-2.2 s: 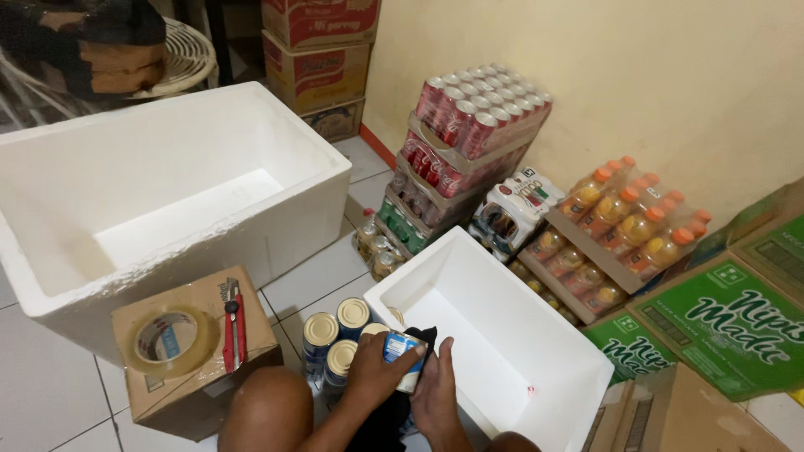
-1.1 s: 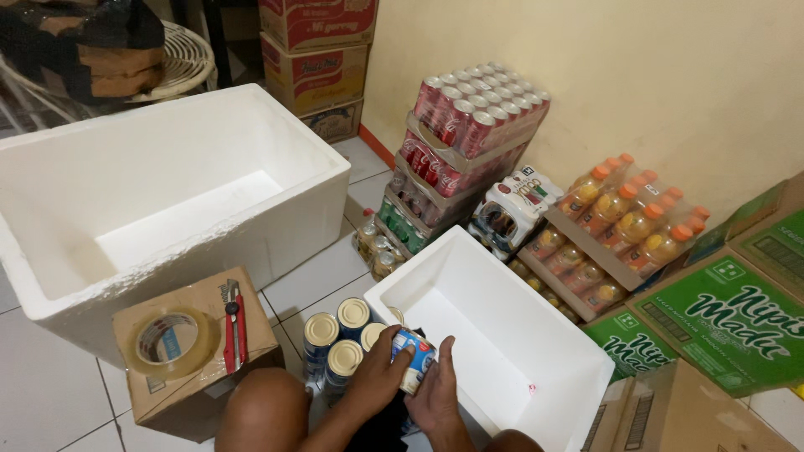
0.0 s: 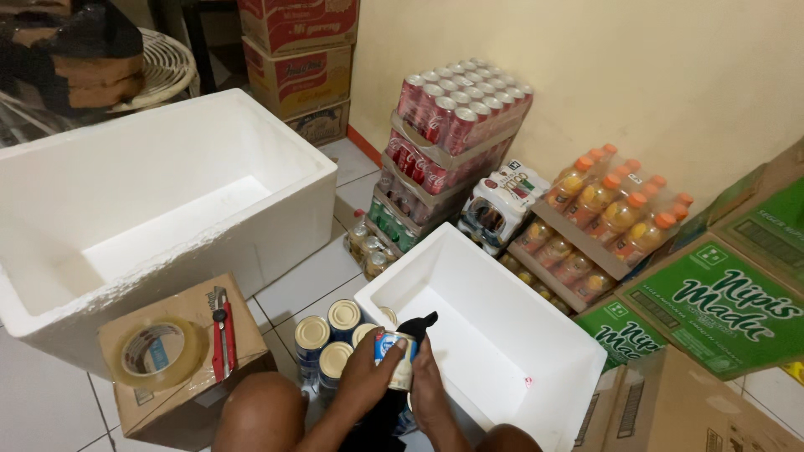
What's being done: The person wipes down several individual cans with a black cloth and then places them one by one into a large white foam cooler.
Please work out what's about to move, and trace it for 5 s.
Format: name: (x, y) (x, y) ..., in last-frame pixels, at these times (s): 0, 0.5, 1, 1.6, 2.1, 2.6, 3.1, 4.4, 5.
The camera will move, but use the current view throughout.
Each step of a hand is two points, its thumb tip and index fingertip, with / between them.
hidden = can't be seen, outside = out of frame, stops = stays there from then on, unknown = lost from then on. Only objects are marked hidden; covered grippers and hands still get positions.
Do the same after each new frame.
blue and white milk can: (394, 359) (365, 337) (406, 358) (396, 358) (371, 342) (385, 352) (392, 356) (391, 360) (383, 352)
black cloth: (407, 352) (380, 363) (389, 406) (403, 386) (388, 356) (392, 391) (393, 352) (398, 366) (395, 380)
left hand: (401, 349)/(398, 347) (358, 323)/(350, 327) (414, 352)/(401, 323) (401, 346)/(381, 330) (378, 331)/(371, 340) (406, 371)/(383, 336) (399, 382)/(386, 331) (409, 390)/(380, 316) (400, 371)/(372, 314)
right hand: (425, 361)/(417, 330) (384, 390)/(384, 341) (436, 345)/(398, 338) (412, 344)/(404, 342) (381, 376)/(389, 336) (401, 354)/(391, 354) (386, 365)/(395, 330) (434, 346)/(417, 316) (395, 355)/(398, 330)

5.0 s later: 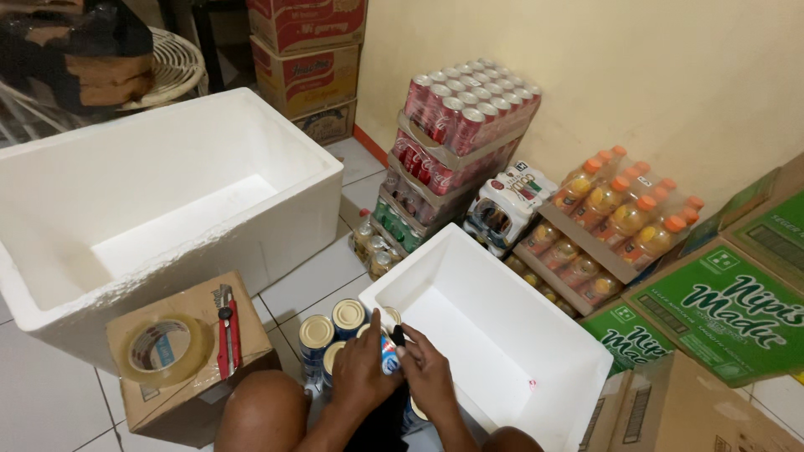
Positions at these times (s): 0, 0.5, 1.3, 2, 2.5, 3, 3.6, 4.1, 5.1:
blue and white milk can: (387, 354) (387, 353) (362, 333) (368, 334) (352, 329) (368, 331) (370, 336) (386, 342) (413, 318)
black cloth: (398, 383) (404, 375) (381, 372) (373, 353) (358, 355) (375, 349) (359, 389) (381, 399) (379, 415)
left hand: (404, 373)/(376, 316) (408, 370)/(370, 314) (372, 321)/(358, 330) (352, 316)/(376, 325) (332, 310)/(351, 327) (347, 315)/(363, 325) (340, 326)/(354, 336) (360, 329)/(383, 344) (365, 322)/(393, 338)
right hand: (399, 357)/(402, 332) (429, 350)/(425, 329) (391, 376)/(388, 354) (350, 408)/(363, 360) (352, 436)/(356, 362) (360, 405)/(374, 348) (360, 436)/(348, 370) (439, 352)/(421, 353) (403, 341)/(428, 310)

